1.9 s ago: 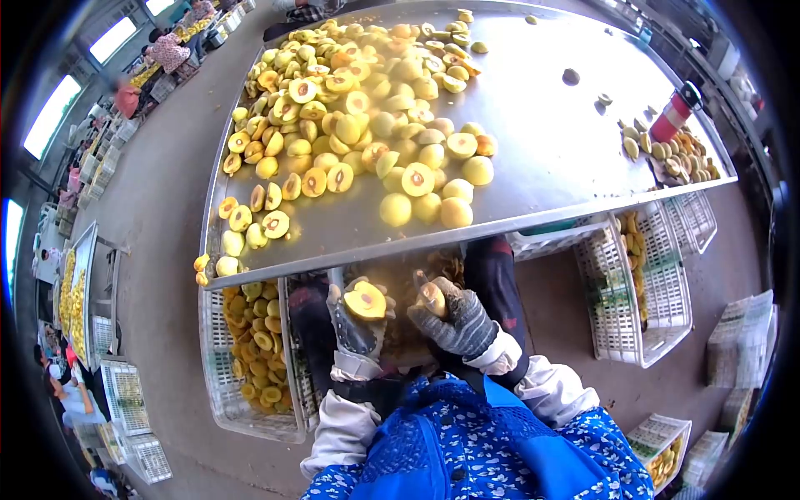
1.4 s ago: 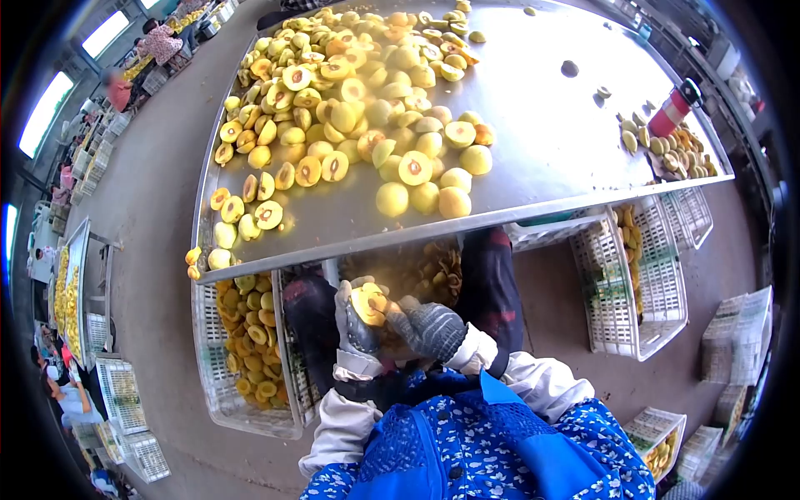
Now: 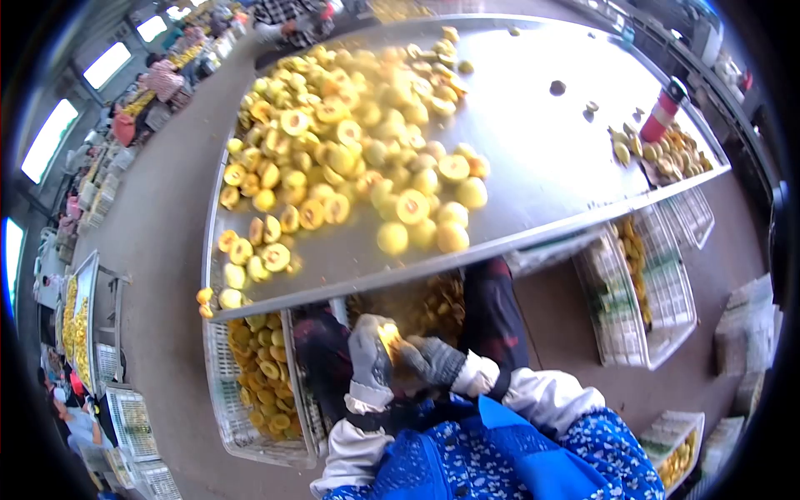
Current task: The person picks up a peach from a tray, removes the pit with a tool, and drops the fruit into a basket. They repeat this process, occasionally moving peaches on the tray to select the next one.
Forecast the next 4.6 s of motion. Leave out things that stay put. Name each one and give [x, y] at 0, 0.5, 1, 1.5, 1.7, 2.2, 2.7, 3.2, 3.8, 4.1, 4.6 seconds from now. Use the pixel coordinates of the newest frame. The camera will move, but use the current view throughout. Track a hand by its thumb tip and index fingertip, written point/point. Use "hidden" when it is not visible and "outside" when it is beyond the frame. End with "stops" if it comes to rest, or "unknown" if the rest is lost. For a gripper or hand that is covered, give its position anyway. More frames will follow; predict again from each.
yellow peach half: [389, 339] [397, 325] [392, 325] hidden hidden hidden [437, 356] [390, 350] [373, 346] [394, 353] [336, 359]
left hand: [370, 322]/[383, 329] [386, 318]/[394, 319] [405, 314]/[398, 315] [406, 323]/[402, 321] [412, 323]/[404, 319] [435, 322]/[438, 320] [433, 348]/[436, 343] [366, 333]/[386, 333] [353, 329]/[376, 330] [383, 338]/[397, 341] [313, 347]/[328, 341]
right hand: [400, 354]/[403, 359] [407, 369]/[400, 358] [418, 344]/[407, 364] [403, 341]/[398, 366] [408, 334]/[403, 362] [440, 339]/[440, 369] [439, 384]/[436, 394] [395, 372]/[391, 379] [385, 363]/[393, 384] [395, 387]/[389, 379] [366, 389]/[371, 374]

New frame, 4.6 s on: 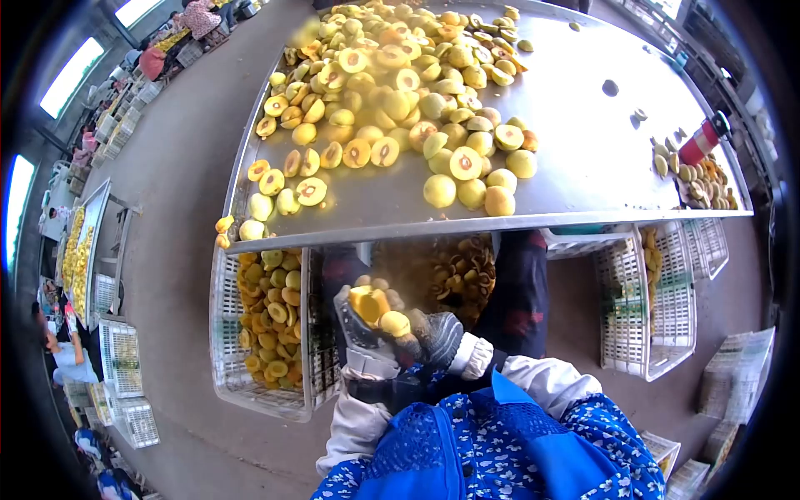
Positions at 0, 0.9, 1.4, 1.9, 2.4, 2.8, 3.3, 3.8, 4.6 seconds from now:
metal pitting tool: hidden [438, 287] [444, 257] [439, 251] [452, 262] [460, 264] [458, 253] [456, 268] hidden
yellow peach half: [439, 190] [439, 192] [405, 230] [423, 244] [426, 254] [432, 255] [441, 245] [454, 259] [458, 289]
left hand: [345, 289]/[364, 284] [453, 206]/[432, 175] [378, 204]/[413, 206] [400, 226]/[417, 222] [404, 241]/[427, 235] [419, 237]/[435, 231] [446, 236]/[439, 231] [472, 251]/[463, 248] [462, 275]/[466, 281]
right hand: [397, 341]/[402, 326] [442, 292]/[431, 296] [454, 281]/[441, 266] [438, 280]/[436, 251] [456, 267]/[446, 262] [462, 270]/[450, 269] [466, 263]/[446, 269] [464, 271]/[442, 289] [454, 305]/[447, 323]

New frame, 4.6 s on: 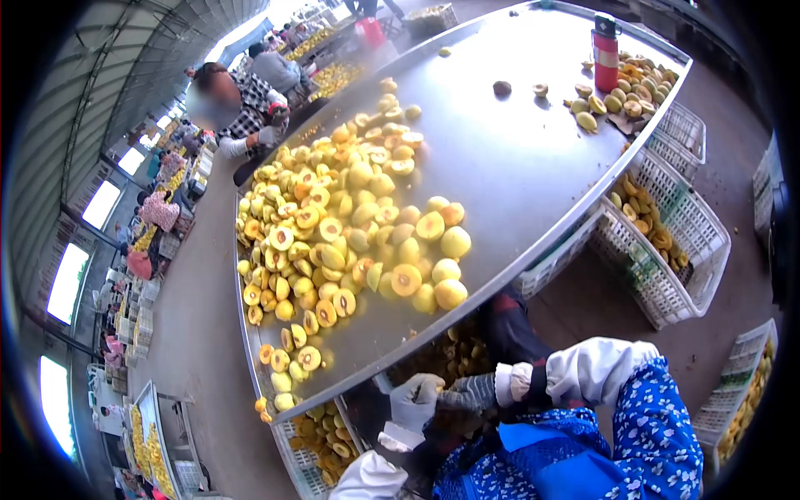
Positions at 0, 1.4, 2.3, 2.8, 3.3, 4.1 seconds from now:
metal pitting tool: hidden [442, 380] [402, 381] [408, 384] [416, 389] [420, 406]
yellow peach half: [405, 280] [409, 281] [379, 374] [400, 376] [411, 379] [399, 396]
left hand: [431, 382]/[438, 384] [412, 287]/[408, 264] [346, 371]/[372, 357] [366, 378]/[384, 366] [382, 369]/[404, 364] [369, 384]/[389, 381]
right hand: [439, 405]/[445, 418] [445, 382]/[453, 399] [420, 397]/[410, 389] [413, 397]/[415, 382] [423, 389]/[427, 407] [424, 397]/[434, 426]

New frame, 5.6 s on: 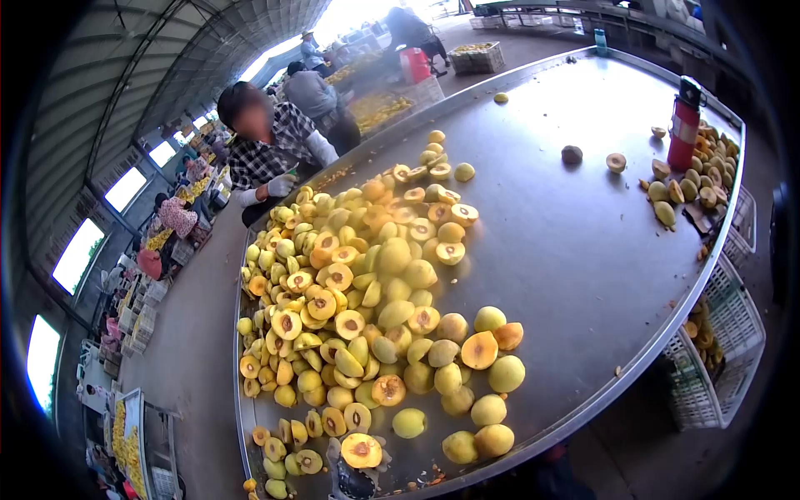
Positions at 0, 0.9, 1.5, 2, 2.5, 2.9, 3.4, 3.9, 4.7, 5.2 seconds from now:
yellow peach half: [361, 451] outside outside outside outside hidden hidden hidden hidden hidden
yellow peach half: [409, 422] [409, 422] [409, 422] [409, 422] [409, 422] [409, 422] [409, 420] outside outside outside
left hand: [334, 439]/[362, 429] [348, 495]/[389, 481] outside/[398, 490] [406, 492]/outside outside outside [417, 438]/[408, 412] outside/[390, 494] outside outside
right hand: [455, 495]/[445, 498] outside outside outside outside outside outside outside outside outside

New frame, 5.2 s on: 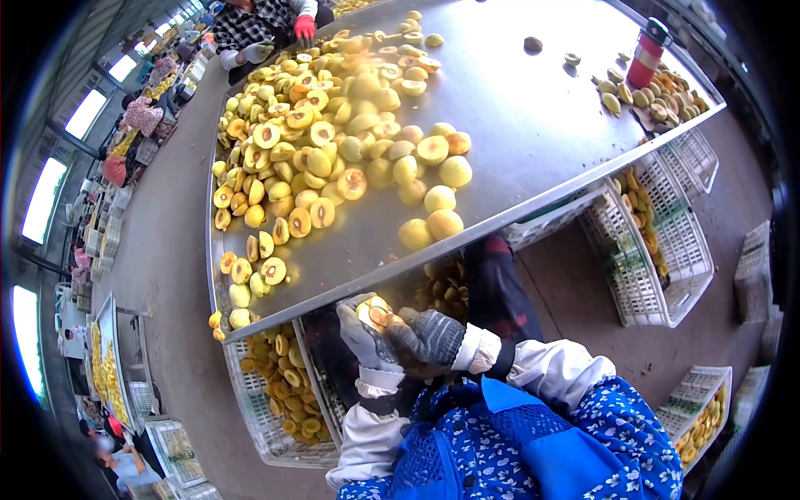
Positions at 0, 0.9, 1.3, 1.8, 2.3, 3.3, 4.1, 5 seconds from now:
metal pitting tool: [389, 320] [398, 346] [384, 305] [393, 313] [401, 320] [376, 297] hidden [414, 337]
yellow peach half: [374, 312] [384, 321] [361, 329] [363, 348] hidden hidden hidden hidden
yellow peach half: [415, 234] [415, 234] [415, 234] [415, 234] [415, 234] [355, 294] [387, 319] hidden
left hand: [344, 308]/[371, 299] [350, 302]/[385, 304] [326, 313]/[354, 305] [327, 336]/[360, 325] [384, 249]/[395, 219] [316, 278]/[354, 271] [368, 303]/[387, 307] [379, 243]/[390, 211]
right hand: [402, 349]/[390, 323] [403, 333]/[412, 366] [388, 339]/[386, 318] [364, 339]/[370, 328] [404, 341]/[406, 339] [386, 320]/[390, 304] [401, 337]/[402, 347] [415, 338]/[420, 343]

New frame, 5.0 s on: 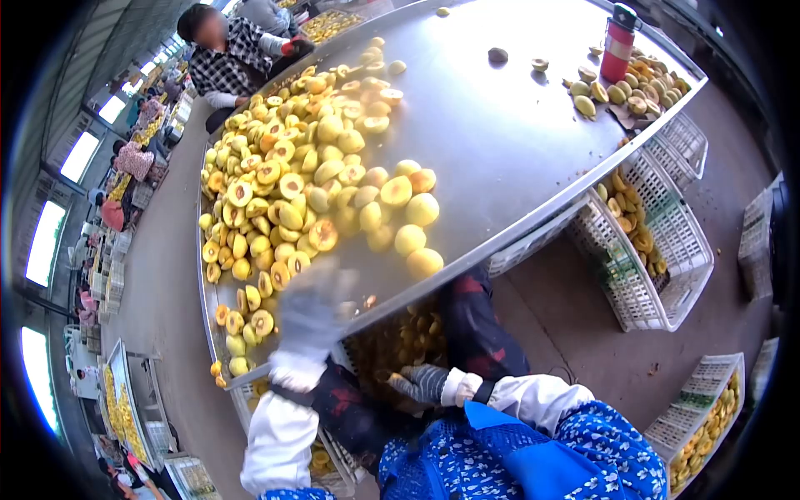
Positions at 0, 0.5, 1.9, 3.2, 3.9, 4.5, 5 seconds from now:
metal pitting tool: [395, 379] [404, 365] [367, 371] [383, 397] [393, 362] [376, 357] [347, 362]
orange-yellow peach half: [424, 262] [372, 265] [355, 361] [360, 372] hidden hidden hidden
yellow peach half: [370, 216] [370, 216] [370, 216] [370, 216] [373, 211] [303, 315] [333, 353]
left hand: [341, 303]/[346, 274] [378, 270]/[376, 242] [325, 360]/[347, 349] [325, 357]/[358, 356] [389, 217]/[365, 201] [277, 311]/[307, 300] [297, 347]/[329, 338]
right hand: [394, 381]/[403, 382] [404, 369]/[411, 369] [378, 391]/[359, 374] [378, 393]/[391, 412] [410, 391]/[390, 356] [384, 369]/[383, 368] [347, 375]/[350, 359]

